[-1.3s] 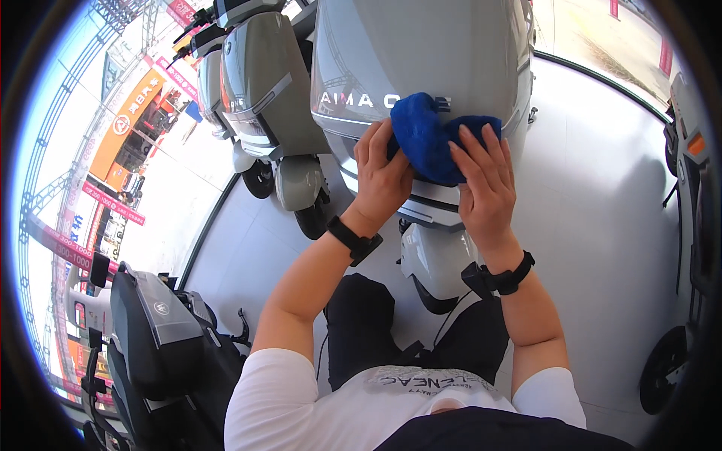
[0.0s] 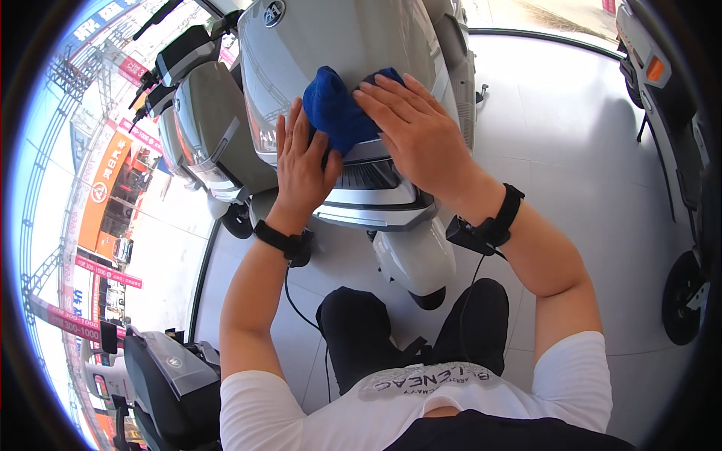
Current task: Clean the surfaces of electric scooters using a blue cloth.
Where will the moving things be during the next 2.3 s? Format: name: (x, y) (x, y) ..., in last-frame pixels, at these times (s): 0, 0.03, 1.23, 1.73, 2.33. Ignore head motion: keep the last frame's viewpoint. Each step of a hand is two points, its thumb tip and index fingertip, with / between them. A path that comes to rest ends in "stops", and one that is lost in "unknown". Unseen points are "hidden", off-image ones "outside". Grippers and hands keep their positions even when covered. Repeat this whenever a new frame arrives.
blue cleaning cloth: (344, 108) (340, 102) (371, 63) (466, 167) (467, 135)
left hand: (330, 148)/(327, 119) (327, 144)/(325, 114) (358, 115)/(358, 82) (428, 190)/(448, 182) (444, 148)/(460, 143)
right hand: (382, 127)/(361, 101) (381, 118)/(360, 91) (410, 79)/(405, 42) (456, 180)/(454, 165) (460, 155)/(453, 143)

